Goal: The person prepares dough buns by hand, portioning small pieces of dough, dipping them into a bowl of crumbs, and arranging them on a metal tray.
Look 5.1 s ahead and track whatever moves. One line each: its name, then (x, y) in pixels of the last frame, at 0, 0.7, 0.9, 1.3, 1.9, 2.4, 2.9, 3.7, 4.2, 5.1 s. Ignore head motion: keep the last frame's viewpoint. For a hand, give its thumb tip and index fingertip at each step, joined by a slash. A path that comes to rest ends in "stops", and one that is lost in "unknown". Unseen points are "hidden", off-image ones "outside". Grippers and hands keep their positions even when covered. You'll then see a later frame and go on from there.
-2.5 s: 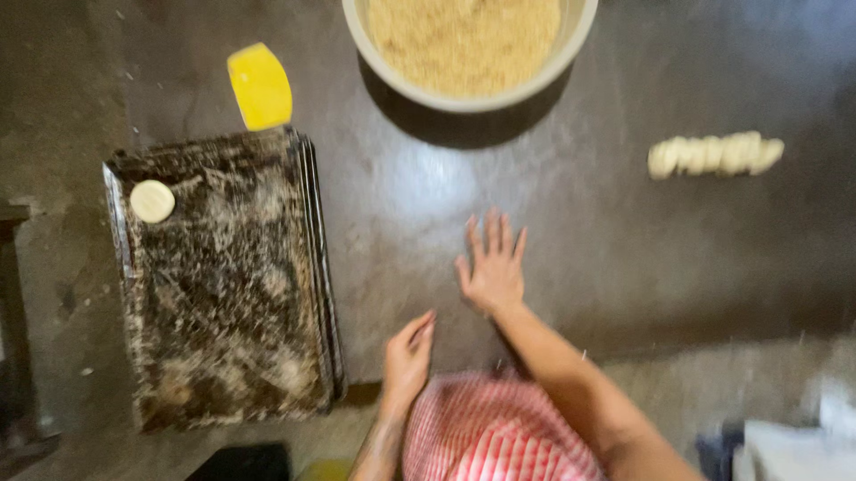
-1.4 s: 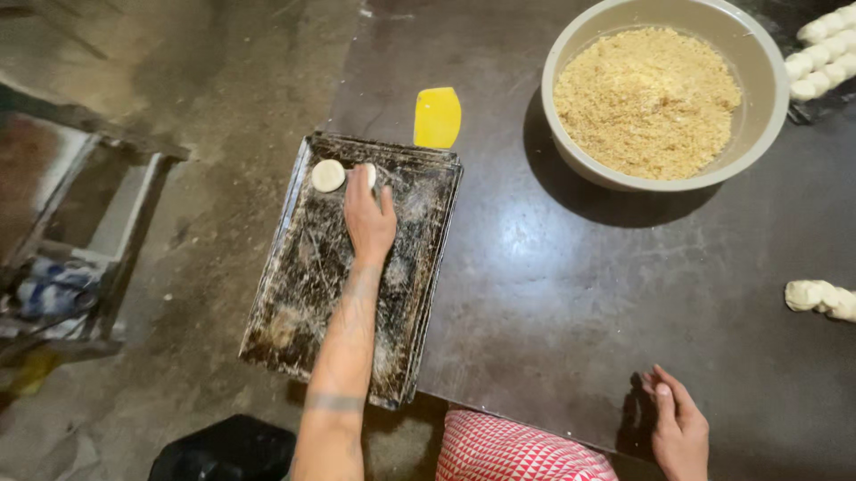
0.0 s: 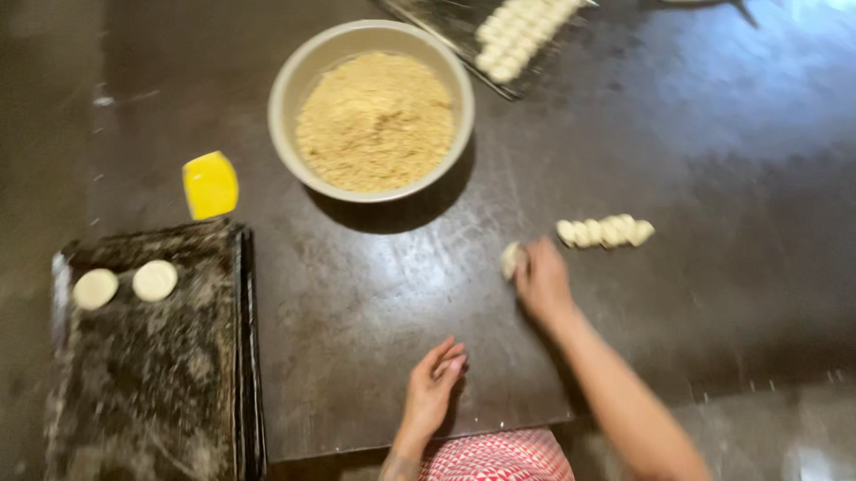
pale dough piece: (512, 261) (475, 317) (394, 296) (327, 337) (333, 257) (381, 134) (355, 145) (335, 222) (355, 340) (477, 380)
left hand: (456, 362)/(453, 342) (436, 323)/(430, 312) (413, 299)/(409, 304) (354, 339)/(342, 344) (362, 265)/(351, 265) (404, 156)/(392, 137) (375, 154)/(372, 136) (353, 227)/(342, 212) (377, 325)/(369, 341) (470, 381)/(475, 379)
right hand: (519, 262)/(522, 254) (488, 332)/(479, 312) (417, 342)/(391, 301) (382, 163)/(371, 136) (415, 149)/(419, 149) (378, 138)/(380, 127) (361, 157)/(359, 150) (349, 232)/(355, 215) (401, 238)/(394, 200) (483, 381)/(482, 375)

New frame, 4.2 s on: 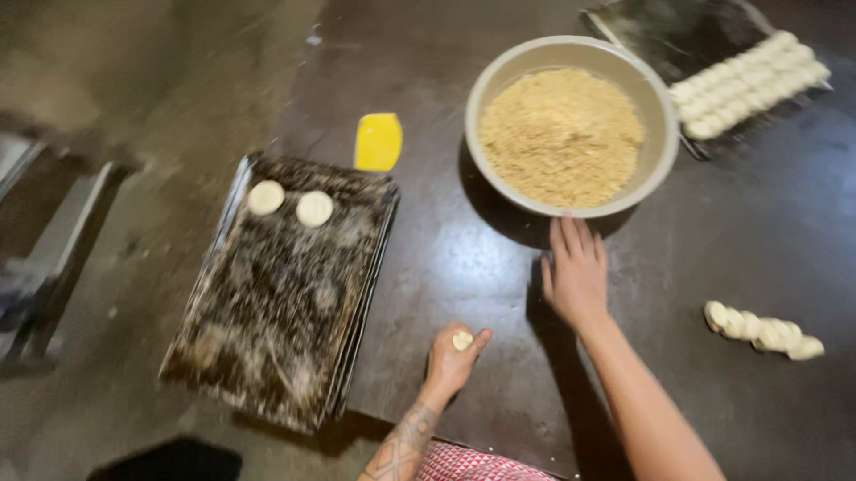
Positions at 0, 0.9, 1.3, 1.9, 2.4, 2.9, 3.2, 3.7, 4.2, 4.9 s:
pale dough piece: (461, 341) (561, 421) (551, 424) (534, 429) (336, 221) (346, 211) (350, 223) stops
pale dough piece: (716, 315) (716, 315) (716, 315) (716, 315) (716, 315) (716, 315) (742, 303) (607, 381) (540, 363) (527, 329)
pale dough piece: hidden hidden hidden hidden hidden hidden hidden (651, 370) (615, 320) (730, 258)
left hand: (487, 334)/(471, 346) (556, 422)/(562, 421) (508, 444)/(509, 419) (531, 431)/(532, 409) (371, 246)/(336, 214) (368, 221)/(355, 206) (495, 343)/(498, 343) (613, 375)/(614, 364) (543, 364)/(544, 348) (506, 314)/(511, 307)
right hand: (548, 261)/(558, 223) (571, 427)/(571, 421) (543, 390)/(556, 349) (624, 421)/(622, 405) (563, 385)/(566, 370) (628, 372)/(636, 352) (721, 316)/(734, 286) (639, 408)/(649, 379) (601, 352)/(614, 317) (547, 334)/(546, 319)

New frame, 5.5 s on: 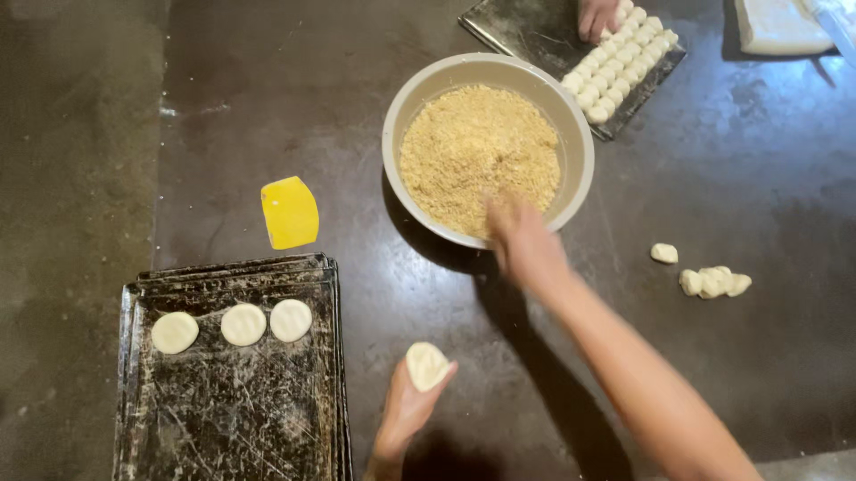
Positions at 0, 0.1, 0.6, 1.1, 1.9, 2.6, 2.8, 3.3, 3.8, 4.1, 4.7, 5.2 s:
pale dough piece: (427, 366) (425, 381) (442, 332) (526, 205) (478, 242) (417, 365) (390, 427) (406, 475) (473, 477) (541, 453) (602, 443) (573, 463)
left hand: (455, 367)/(440, 369) (450, 380)/(432, 376) (472, 333)/(456, 328) (539, 217)/(524, 197) (508, 248)/(496, 222) (435, 359)/(440, 368) (394, 397)/(403, 421) (426, 469)/(430, 477) (495, 458)/outside (531, 431)/(541, 423) (595, 439)/(596, 435) outside/(558, 455)
right hand: (499, 237)/(489, 199) (492, 187)/(488, 148) (516, 174)/(514, 176) (531, 209)/(532, 202) (514, 233)/(521, 212) (518, 245)/(519, 232) (504, 312)/(506, 281) (527, 319)/(512, 293) (537, 267)/(534, 243) (575, 476)/(565, 428) (613, 451)/(606, 439) (577, 417)/(583, 375)

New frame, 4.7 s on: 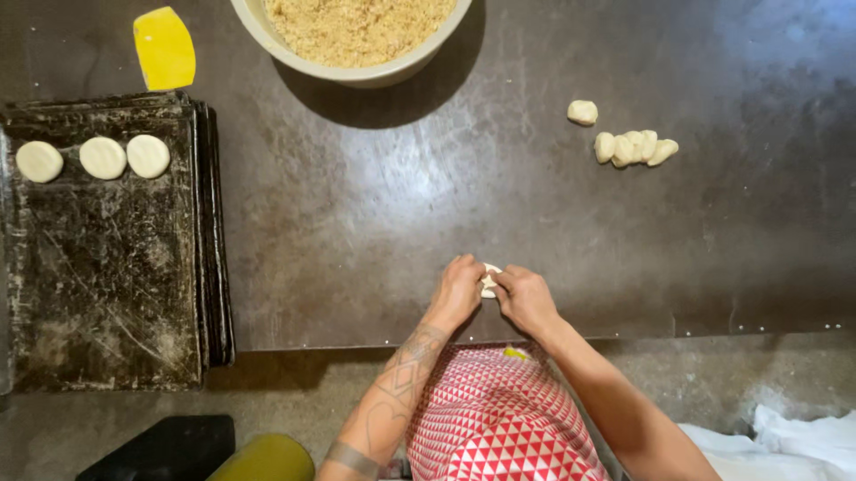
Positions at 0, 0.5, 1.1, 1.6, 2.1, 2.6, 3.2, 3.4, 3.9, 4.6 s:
round flattened dough bun: (103, 158) (103, 158) (103, 158) (103, 158) (84, 133) (114, 127) (125, 128) stops
pale dough piece: (490, 281) (455, 289) (406, 300) (62, 182) (71, 185) stops
worn dark metal baking tray: (102, 243) (102, 243) (102, 243) (102, 243) (102, 243) (102, 243) (142, 238) (134, 240) (103, 241) (49, 153)
left hand: (482, 276)/(483, 273) (433, 307)/(439, 285) (377, 306)/(386, 285) (55, 182)/outside (122, 149)/(86, 110) (117, 141)/(64, 111) (21, 287)/outside (27, 280)/(34, 279) (1, 284)/(17, 270) (485, 194)/(488, 157)
right hand: (494, 287)/(490, 275) (460, 251)/(472, 209) (513, 266)/(519, 249) (430, 248)/(434, 232) (410, 273)/(416, 256) (418, 284)/(425, 267) (269, 303)/(274, 266) (189, 274)/(207, 233) (192, 275)/(204, 235) (527, 283)/(532, 276)

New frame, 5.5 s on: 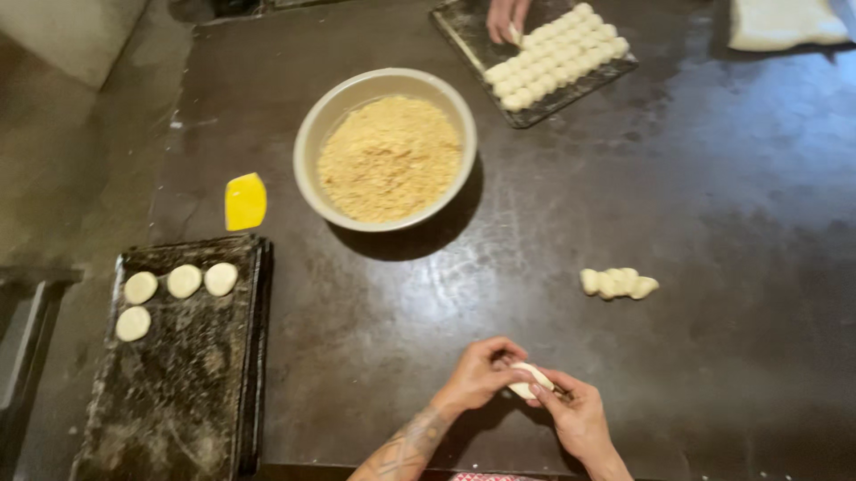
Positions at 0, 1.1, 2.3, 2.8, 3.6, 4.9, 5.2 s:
pale dough piece: (530, 381) (302, 419) hidden (324, 211) (315, 371) (459, 428) (461, 432)
left hand: (527, 374)/(524, 357) (332, 416)/(312, 405) (366, 184)/(365, 163) (323, 208)/(312, 194) (328, 355)/(329, 379) (453, 435)/(455, 425) (451, 428)/(453, 431)
right hand: (536, 387)/(531, 368) (390, 148)/(387, 145) (356, 179)/(354, 178) (361, 239)/(368, 206) (404, 302)/(398, 273) (461, 439)/(459, 418) (465, 435)/(461, 424)

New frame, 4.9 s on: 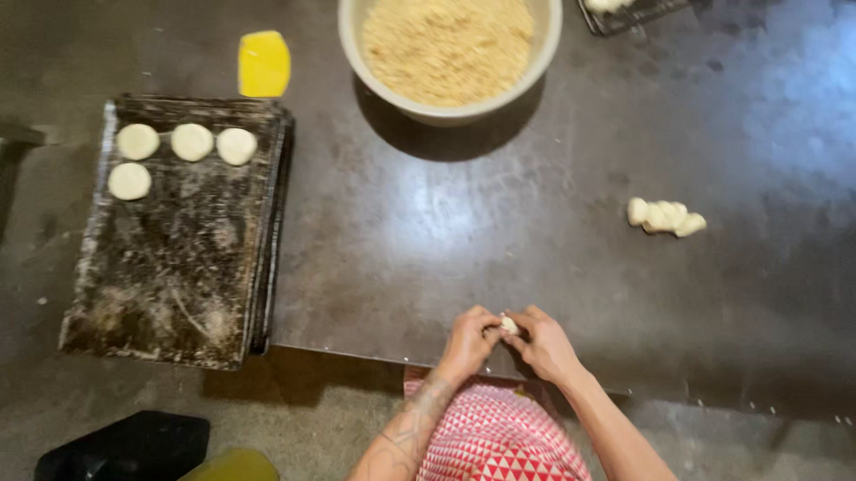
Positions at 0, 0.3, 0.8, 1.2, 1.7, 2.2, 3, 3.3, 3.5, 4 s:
pale dough piece: (508, 325) (509, 328) (505, 340) (502, 351) (261, 260) (180, 166) (193, 171) stops
pale dough piece: (637, 211) (637, 211) (637, 211) (637, 211) (637, 211) (637, 211) (637, 211) (633, 189) (571, 241) (543, 271)
left hand: (500, 330)/(501, 322) (498, 324)/(500, 326) (466, 328)/(473, 304) (494, 353)/(500, 341) (259, 264)/(255, 250) (223, 181)/(187, 161) (260, 220)/(258, 206) (497, 278)/(499, 263) (565, 255)/(561, 231) (542, 254)/(539, 259)
right hand: (511, 334)/(509, 315) (512, 332)/(508, 321) (474, 293)/(483, 258) (513, 284)/(503, 266) (443, 113)/(449, 86) (449, 228)/(459, 202) (609, 227)/(623, 203) (638, 187)/(638, 185) (590, 246)/(590, 239) (559, 275)/(552, 263)

